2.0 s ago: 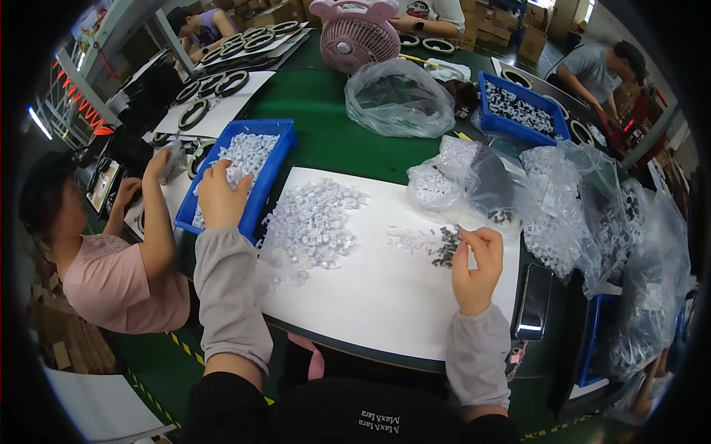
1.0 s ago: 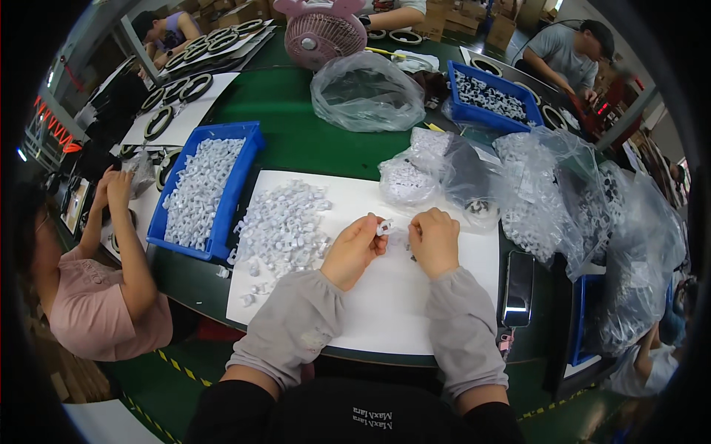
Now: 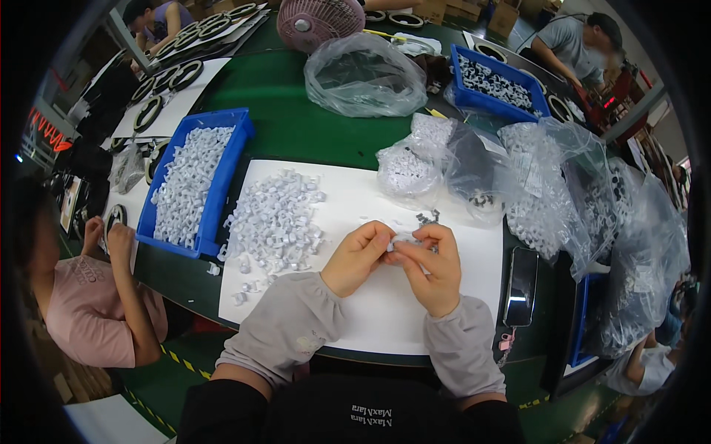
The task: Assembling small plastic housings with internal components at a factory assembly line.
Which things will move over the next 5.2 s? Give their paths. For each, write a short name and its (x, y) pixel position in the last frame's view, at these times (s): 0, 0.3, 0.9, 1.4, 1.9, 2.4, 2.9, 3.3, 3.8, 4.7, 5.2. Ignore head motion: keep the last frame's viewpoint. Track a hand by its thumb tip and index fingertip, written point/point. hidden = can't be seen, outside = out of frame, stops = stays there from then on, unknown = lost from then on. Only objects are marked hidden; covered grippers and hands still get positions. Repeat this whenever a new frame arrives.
white plastic housing: (399, 240) (393, 233) (380, 225) (386, 230) (398, 239) (369, 226) hidden hidden hidden hidden hidden
left hand: (381, 231)/(392, 240) (373, 229)/(383, 230) (370, 227)/(383, 227) (374, 236)/(387, 231) (387, 251)/(387, 241) (369, 237)/(361, 217) (202, 177)/(192, 167) (339, 205)/(338, 200) (325, 197)/(323, 187) (396, 251)/(402, 237) (396, 246)/(404, 248)
right hand: (402, 258)/(402, 243) (396, 266)/(388, 242) (414, 229)/(415, 226) (413, 235)/(415, 231) (401, 249)/(405, 245) (412, 246)/(410, 229) (416, 239)/(416, 235) (412, 246)/(414, 243) (419, 237)/(425, 236) (415, 250)/(419, 246) (407, 258)/(413, 251)

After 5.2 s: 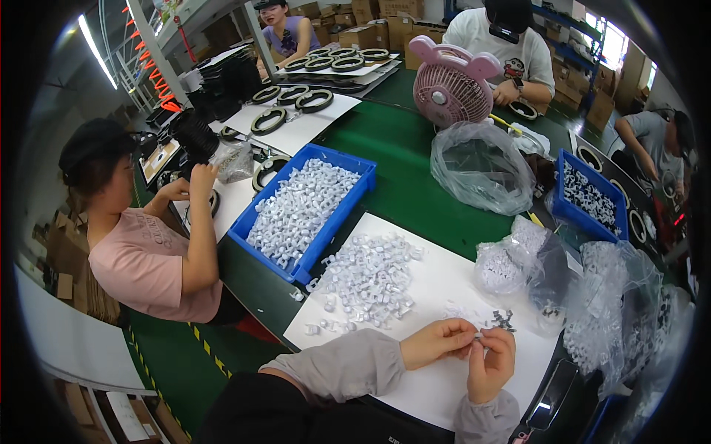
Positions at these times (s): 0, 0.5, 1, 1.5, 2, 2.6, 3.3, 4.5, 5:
white plastic housing: (479, 334) (479, 334) (477, 335) (478, 334) (468, 334) (469, 336) (467, 333) (460, 309) (459, 307)
left hand: (469, 333)/(475, 336) (465, 338)/(473, 337) (463, 340)/(470, 339) (463, 339)/(470, 337) (454, 331)/(462, 325) (456, 336)/(464, 332) (457, 332)/(466, 326) (456, 314)/(463, 313) (455, 313)/(461, 311)
right hand: (475, 345)/(482, 341) (473, 347)/(480, 344) (471, 349)/(480, 345) (473, 348)/(481, 344) (474, 347)/(481, 344) (469, 349)/(478, 343) (470, 343)/(477, 339) (478, 327)/(483, 317) (485, 326)/(487, 325)

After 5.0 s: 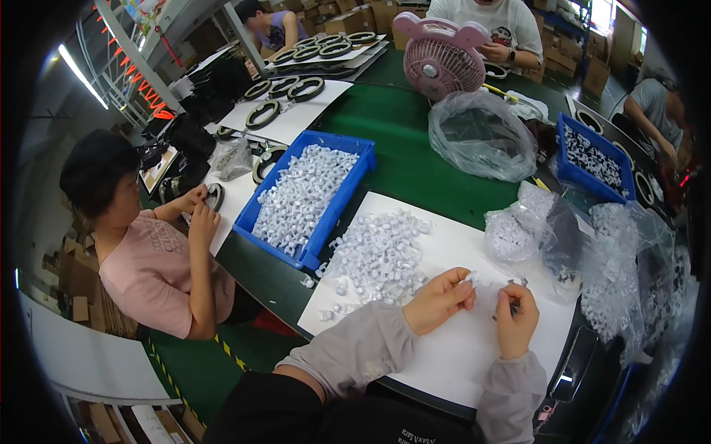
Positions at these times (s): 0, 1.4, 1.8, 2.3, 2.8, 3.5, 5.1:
white plastic housing: (472, 279) (476, 306) (476, 307) hidden hidden hidden hidden
left hand: (468, 285)/(475, 283) (472, 321)/(476, 305) (474, 322)/(470, 304) (333, 211)/(321, 206) (424, 231)/(422, 215) (467, 274)/(477, 277) (471, 296)/(478, 288)
right hand: (501, 296)/(503, 295) (486, 318)/(493, 314) (479, 315)/(497, 307) (505, 299)/(507, 295) (526, 292)/(529, 289) (498, 301)/(500, 294) (488, 316)/(488, 300)

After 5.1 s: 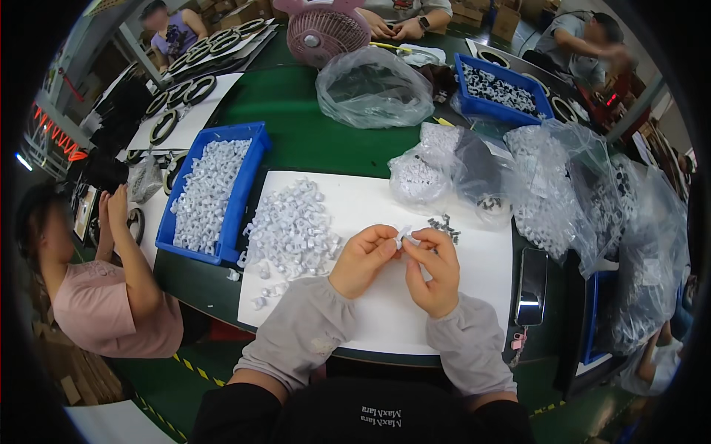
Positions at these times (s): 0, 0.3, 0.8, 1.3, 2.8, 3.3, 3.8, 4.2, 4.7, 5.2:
white plastic housing: (403, 236) (398, 239) (389, 232) (399, 244) hidden hidden hidden hidden hidden hidden
left hand: (390, 244)/(396, 235) (392, 250)/(395, 237) (382, 237)/(394, 229) (395, 255)/(398, 246) (222, 266)/(211, 266) (310, 285)/(276, 244) (307, 249)/(283, 219) (306, 251)/(294, 231) (331, 269)/(333, 255) (325, 263)/(325, 256)
right hand: (414, 260)/(407, 243) (419, 263)/(402, 245) (424, 263)/(422, 258) (419, 262)/(420, 257) (431, 249)/(430, 234) (425, 252)/(421, 240) (415, 255)/(411, 243) (415, 250)/(411, 239) (414, 252)/(409, 240) (419, 249)/(411, 239)

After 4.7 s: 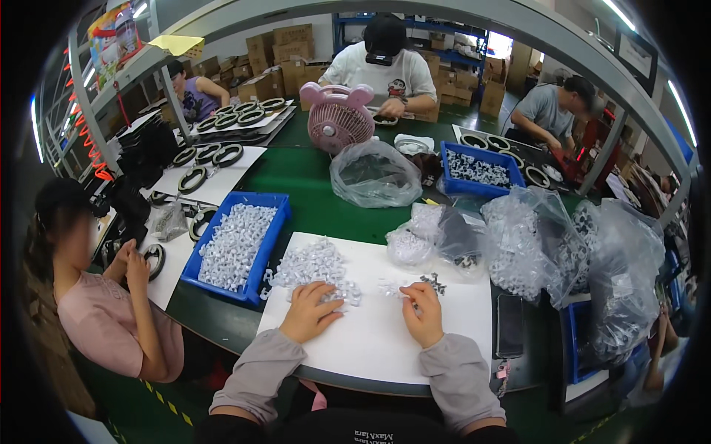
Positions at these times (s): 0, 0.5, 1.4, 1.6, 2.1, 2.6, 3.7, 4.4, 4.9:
white plastic housing: hidden hidden (391, 300) (399, 306) hidden hidden (398, 297) (411, 300) (415, 300)
left hand: (338, 317)/(340, 304) (334, 311)/(335, 304) (390, 290)/(393, 300) (395, 291)/(397, 304) (550, 331)/(561, 292) (464, 282)/(457, 277) (390, 292)/(398, 296) (397, 297)/(406, 300) (401, 302)/(405, 299)
right hand: (406, 301)/(402, 291) (410, 299)/(404, 291) (437, 306)/(436, 297) (497, 341)/(499, 333) (529, 344)/(523, 341) (531, 346)/(523, 347) (432, 310)/(430, 304) (415, 308)/(419, 300) (410, 319)/(409, 299)

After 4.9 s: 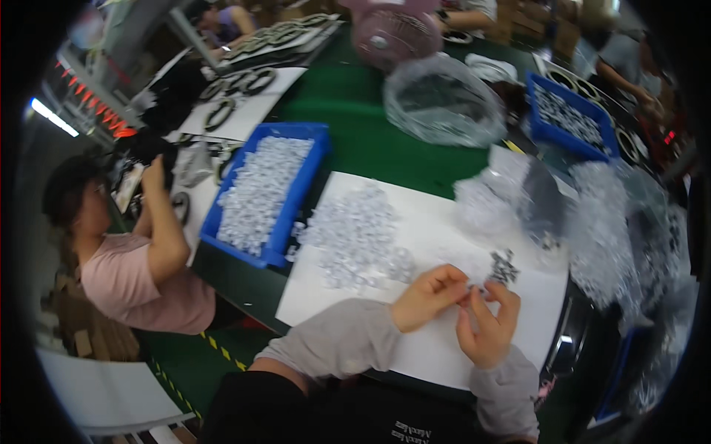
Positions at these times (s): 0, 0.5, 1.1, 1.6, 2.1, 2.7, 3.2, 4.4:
white plastic housing: (477, 289) (467, 289) (417, 237) (445, 264) (457, 285) (459, 278) hidden hidden
left hand: (459, 287)/(464, 282) (460, 303)/(464, 286) (405, 239)/(421, 233) (432, 265)/(444, 263) (449, 294)/(457, 284) (453, 291)/(449, 274) (245, 203)/(277, 176) unknown
right hand: (465, 312)/(471, 291) (471, 313)/(467, 290) (483, 284)/(485, 279) (474, 277)/(475, 273) (462, 301)/(469, 293) (468, 303)/(466, 284) (498, 280)/(499, 266) (506, 272)/(508, 263)

